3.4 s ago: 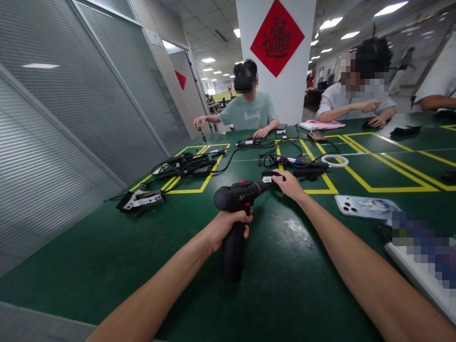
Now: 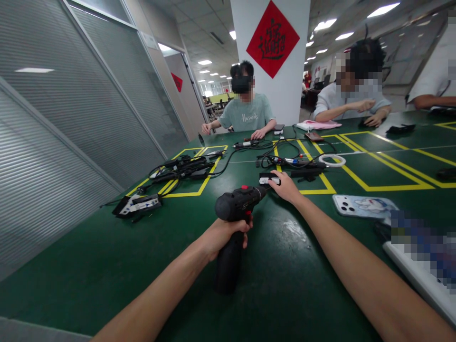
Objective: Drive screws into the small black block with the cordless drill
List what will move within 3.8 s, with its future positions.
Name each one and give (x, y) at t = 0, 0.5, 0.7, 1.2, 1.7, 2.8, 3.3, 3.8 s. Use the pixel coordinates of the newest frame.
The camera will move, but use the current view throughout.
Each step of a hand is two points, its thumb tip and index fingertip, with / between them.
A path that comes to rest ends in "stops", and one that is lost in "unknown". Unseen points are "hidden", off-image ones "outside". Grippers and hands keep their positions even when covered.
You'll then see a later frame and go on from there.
black cordless drill: (237, 207) (262, 238) (269, 254) (271, 262) (270, 256) stops
small black block: (269, 178) (270, 179) (270, 179) (270, 179) (270, 179) (267, 178) (266, 181) (240, 187)
white plastic insert: (268, 181) (270, 180) (270, 180) (270, 180) (270, 180) (263, 180) (267, 175) (276, 172)
left hand: (250, 228)/(255, 219) (260, 251)/(258, 234) (259, 267)/(265, 242) (256, 280)/(273, 244) (269, 195)/(267, 179) (270, 186)/(273, 169) (262, 178)/(262, 178) (243, 189)/(236, 181)
right hand: (270, 181)/(271, 172) (285, 169)/(279, 168) (289, 168)/(282, 168) (280, 176)/(277, 170) (282, 174)/(280, 170) (274, 158)/(261, 170) (268, 179)/(271, 178) (282, 169)/(281, 175)

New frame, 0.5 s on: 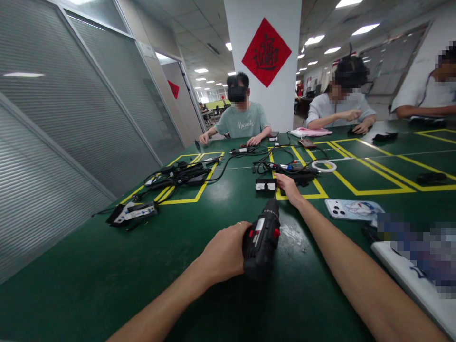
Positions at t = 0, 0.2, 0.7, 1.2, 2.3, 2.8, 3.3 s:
black cordless drill: (259, 243) (266, 259) (268, 267) (267, 260) stops
small black block: (266, 184) (266, 184) (266, 184) (266, 184) (263, 185) (262, 187) (237, 193)
white plastic insert: (265, 186) (265, 186) (265, 186) (265, 186) (260, 186) (263, 181) (272, 178)
left hand: (258, 256)/(256, 239) (256, 271)/(262, 247) (254, 284)/(269, 248) (265, 201)/(263, 185) (266, 192)/(268, 176) (258, 184)/(258, 184) (240, 195)/(234, 187)
right hand: (280, 176)/(274, 175) (283, 174)/(277, 174) (275, 182)/(273, 177) (278, 180)/(275, 176) (269, 165)/(257, 177) (264, 185)/(267, 184) (277, 176)/(276, 181)

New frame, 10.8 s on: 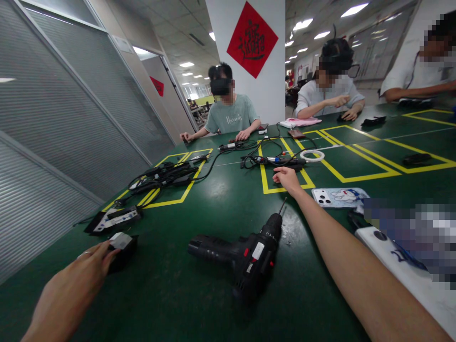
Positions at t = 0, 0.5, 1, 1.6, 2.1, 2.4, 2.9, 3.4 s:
black cordless drill: (249, 257) (249, 257) (249, 257) (249, 257) (249, 257) (249, 257) (250, 257) (227, 243)
small black block: hidden hidden (159, 237) (245, 186) (253, 181) (252, 183) stops
white plastic insert: hidden hidden (159, 226) (249, 187) stops
right hand: (277, 176)/(274, 171) (278, 176)/(274, 171) (278, 176)/(274, 171) (255, 177)/(254, 172) (251, 184)/(251, 177) (251, 185)/(252, 177) (256, 166)/(258, 165) unknown

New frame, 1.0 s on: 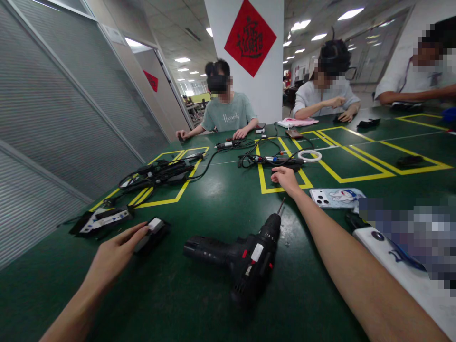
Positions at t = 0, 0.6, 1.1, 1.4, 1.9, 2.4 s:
black cordless drill: (247, 258) (247, 258) (247, 258) (247, 258) (249, 259) (225, 244)
small black block: (152, 238) (243, 186) (252, 181) (250, 183) stops
white plastic insert: (152, 227) (247, 187) stops
left hand: (144, 231)/(143, 225) (247, 190)/(249, 179) (253, 192)/(259, 177) (249, 196)/(247, 176) (224, 279)/(246, 240) (212, 246)/(217, 220)
right hand: (276, 176)/(272, 171) (253, 177)/(252, 172) (249, 184)/(249, 176) (249, 185)/(250, 176) (255, 166)/(256, 165) unknown

